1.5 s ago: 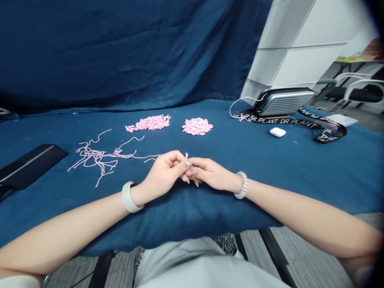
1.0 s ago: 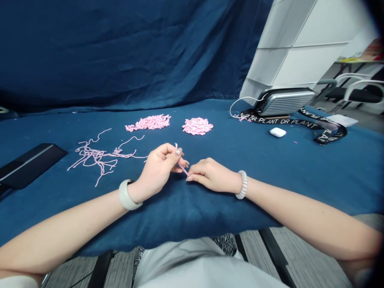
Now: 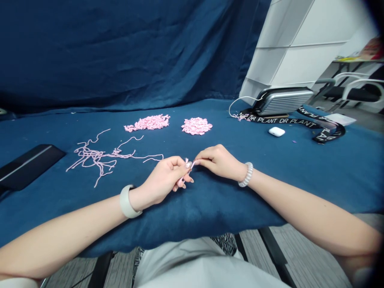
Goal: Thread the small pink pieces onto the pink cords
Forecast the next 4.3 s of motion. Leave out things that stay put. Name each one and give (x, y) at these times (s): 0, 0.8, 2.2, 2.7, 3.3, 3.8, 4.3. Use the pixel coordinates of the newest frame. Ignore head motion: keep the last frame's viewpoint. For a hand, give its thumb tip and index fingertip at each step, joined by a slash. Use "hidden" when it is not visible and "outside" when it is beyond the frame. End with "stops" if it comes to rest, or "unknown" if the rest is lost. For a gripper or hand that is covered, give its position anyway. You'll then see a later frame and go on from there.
short pink cord: (188, 170) (186, 162) (187, 172) (188, 171) (190, 169) stops
left hand: (193, 164)/(185, 172) (188, 163)/(182, 169) (191, 163)/(186, 168) (193, 165)/(188, 170) (195, 168)/(195, 175) (195, 169)/(192, 175) (194, 170)/(192, 178)
right hand: (195, 162)/(194, 164) (194, 164)/(195, 168) (194, 164)/(193, 168) (195, 162)/(192, 164) (193, 163)/(190, 164) (194, 159)/(192, 161) (191, 167)/(182, 164)

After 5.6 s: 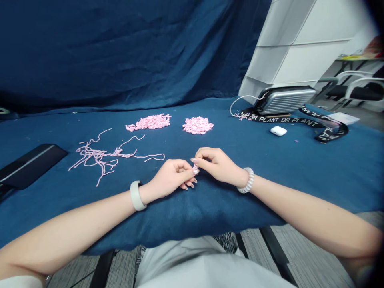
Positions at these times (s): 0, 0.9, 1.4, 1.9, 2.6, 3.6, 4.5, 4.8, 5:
right hand: (192, 160)/(197, 166) (195, 156)/(199, 166) (191, 163)/(197, 170) (194, 157)/(196, 169) (193, 161)/(195, 169) (195, 159)/(196, 166) (194, 163)/(192, 167) (196, 165)/(195, 167) (198, 172)/(195, 168)

